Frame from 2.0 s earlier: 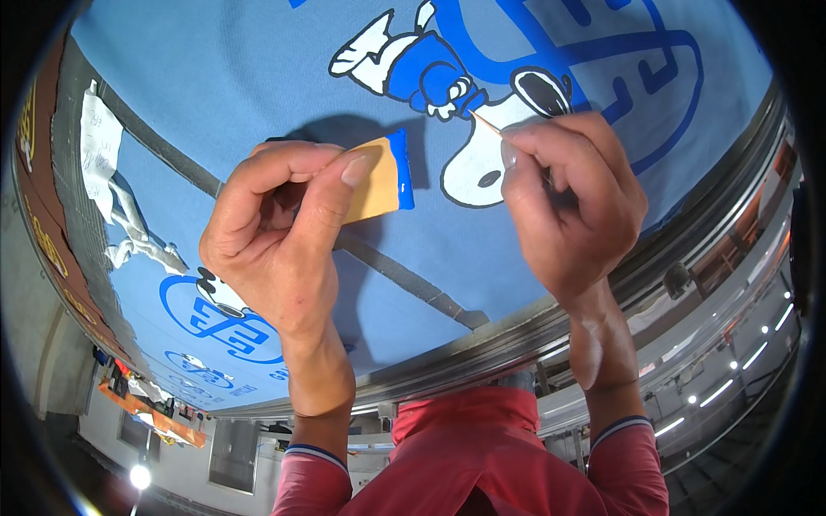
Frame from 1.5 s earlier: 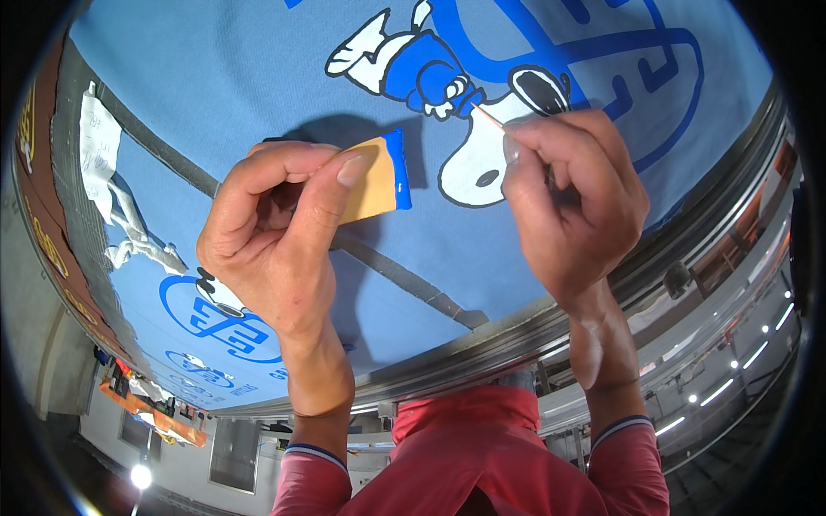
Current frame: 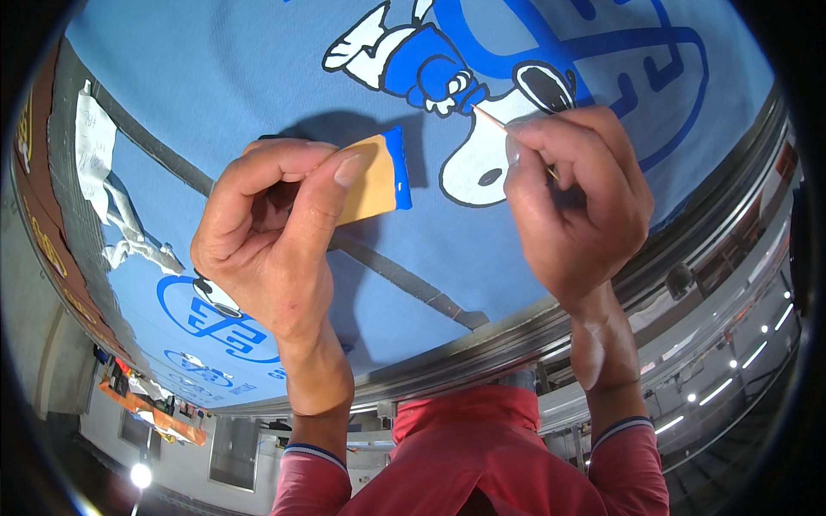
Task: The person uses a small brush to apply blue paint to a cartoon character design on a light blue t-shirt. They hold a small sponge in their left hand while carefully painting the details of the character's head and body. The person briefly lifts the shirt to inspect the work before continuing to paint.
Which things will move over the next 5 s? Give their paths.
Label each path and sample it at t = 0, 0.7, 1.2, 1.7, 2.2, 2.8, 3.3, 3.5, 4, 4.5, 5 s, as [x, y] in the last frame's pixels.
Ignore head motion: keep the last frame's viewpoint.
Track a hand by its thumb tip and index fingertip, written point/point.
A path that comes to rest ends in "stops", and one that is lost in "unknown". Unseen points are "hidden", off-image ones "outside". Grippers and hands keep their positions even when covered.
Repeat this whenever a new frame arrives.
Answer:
small yellow card with blue paint edge: [373, 177] [373, 177] [373, 178] [374, 177] [370, 174] [366, 171] [390, 211] [415, 191] [432, 180] [433, 179] [428, 184]
thin wooden paint stick: [498, 123] [494, 127] [496, 127] [493, 129] [495, 126] [580, 123] outside [516, 83] [483, 126] [477, 124] [500, 11]
right hand: [530, 147]/[531, 136] [530, 147]/[528, 136] [536, 152]/[529, 138] [538, 156]/[529, 137] [528, 153]/[530, 141] [594, 159]/[599, 141] [598, 11]/outside [562, 81]/[556, 60] [527, 110]/[515, 101] [526, 109]/[507, 98] [547, 3]/outside

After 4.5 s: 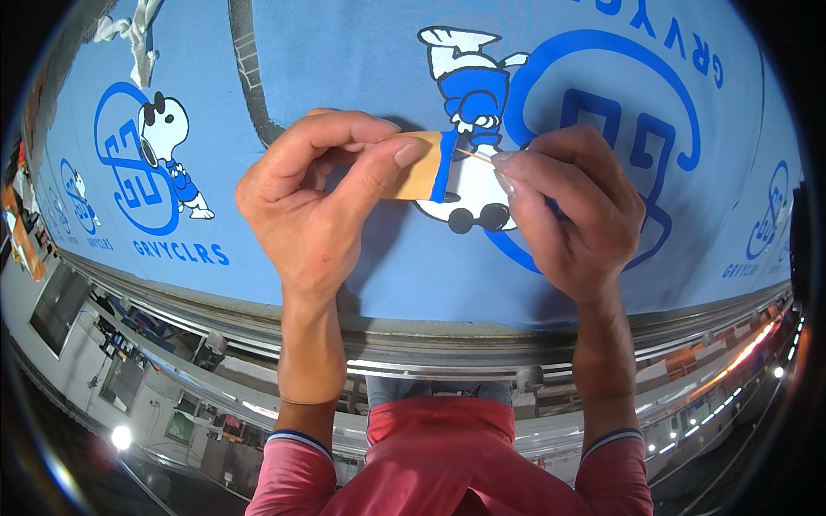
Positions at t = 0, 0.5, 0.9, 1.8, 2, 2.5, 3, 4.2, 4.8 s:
thin wooden paint stick: [480, 157] [563, 108] [527, 106] [523, 107] [524, 110] [522, 103] [520, 101] [522, 109] [524, 151]
right hand: [518, 175]/[518, 158] [594, 129]/[593, 114] [568, 112]/[561, 100] [571, 111]/[560, 100] [573, 112]/[561, 103] [568, 102]/[556, 94] [567, 102]/[555, 94] [571, 111]/[562, 102] [558, 164]/[562, 154]

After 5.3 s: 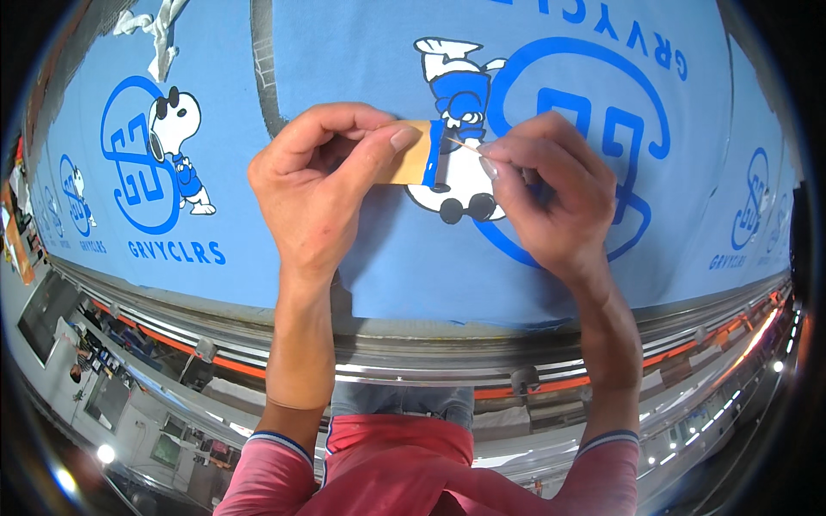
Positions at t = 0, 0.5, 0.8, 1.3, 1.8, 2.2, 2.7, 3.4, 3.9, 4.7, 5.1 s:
thin wooden paint stick: [470, 148] [467, 149] [470, 148] [517, 98] [512, 98] [511, 96] [511, 99] [511, 101] [510, 102] [509, 104] [511, 98]
right hand: [497, 160]/[501, 155] [494, 159]/[500, 156] [500, 159]/[504, 154] [551, 110]/[551, 105] [549, 105]/[544, 105] [545, 103]/[541, 101] [546, 104]/[543, 102] [544, 111]/[547, 107] [544, 106]/[541, 104] stops

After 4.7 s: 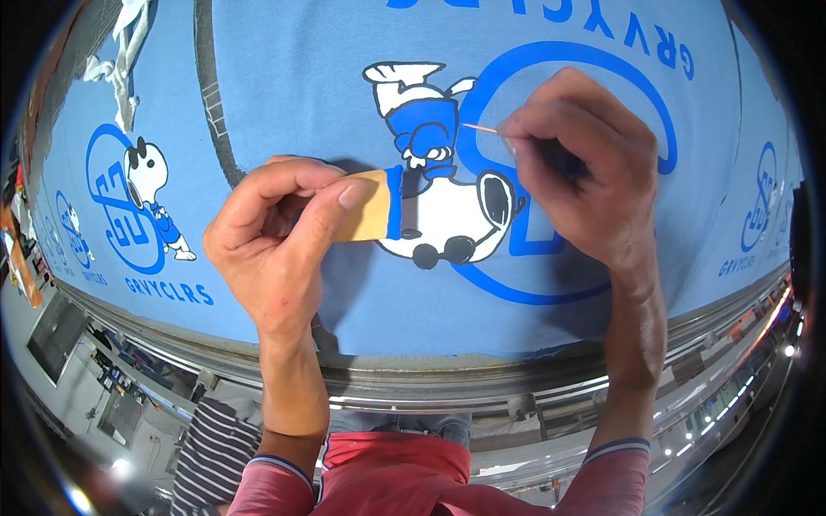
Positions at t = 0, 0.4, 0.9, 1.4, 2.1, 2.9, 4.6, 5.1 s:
thin wooden paint stick: [487, 129] [488, 121] [488, 128] [441, 198] [439, 192] [488, 143] stops
right hand: [532, 129]/[523, 131] [532, 125]/[526, 124] [533, 131]/[527, 130] [485, 206]/[481, 201] [490, 199]/[480, 192] [532, 154]/[524, 145] [519, 153]/[523, 146] [520, 154]/[526, 149]

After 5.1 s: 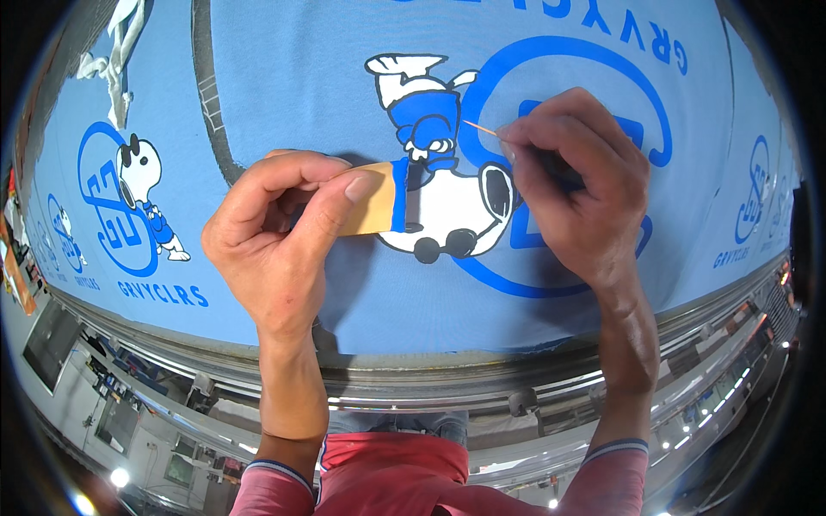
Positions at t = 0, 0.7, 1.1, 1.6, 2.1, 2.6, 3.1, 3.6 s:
small yellow card with blue paint edge: [374, 200] [374, 200] [373, 200] [374, 200] [373, 201] [377, 202] [354, 194] [285, 154]
thin wooden paint stick: [487, 130] [483, 140] [482, 143] [483, 141] [489, 124] [487, 148] [575, 182] hidden
left hand: [349, 176]/[331, 164] [351, 178]/[332, 165] [348, 179]/[328, 168] [349, 179]/[330, 168] [350, 181]/[332, 169] [356, 183]/[338, 171] [315, 167]/[311, 162] [247, 127]/[258, 123]
right hand: [520, 147]/[527, 141] [522, 152]/[522, 144] [524, 152]/[522, 146] [529, 150]/[523, 145] [533, 143]/[527, 132] [530, 153]/[526, 150] [593, 210]/[606, 201] [497, 318]/[498, 314]

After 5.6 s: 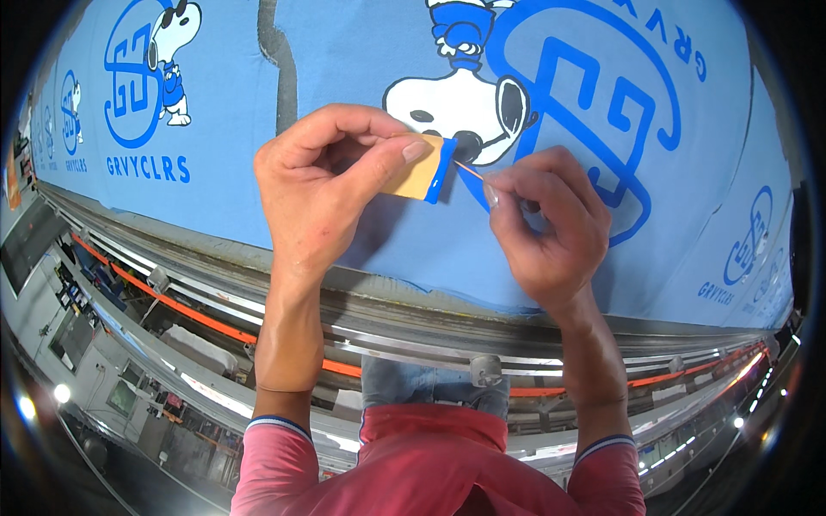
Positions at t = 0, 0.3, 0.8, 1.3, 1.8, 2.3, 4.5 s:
small yellow card with blue paint edge: [421, 169] [419, 166] [413, 169] [401, 174] stops
thin wooden paint stick: [472, 172] [468, 169] [563, 170] [552, 92] [544, 90] stops
left hand: [403, 141]/[401, 127] [405, 139]/[399, 127] [398, 148]/[391, 130] [389, 151]/[378, 140] [392, 152]/[381, 137] [392, 152]/[375, 141] [393, 154]/[373, 141]
right hand: [504, 184]/[505, 181] [500, 181]/[500, 177] [577, 178]/[587, 171] [589, 92]/[586, 87] [583, 88]/[581, 86] stops

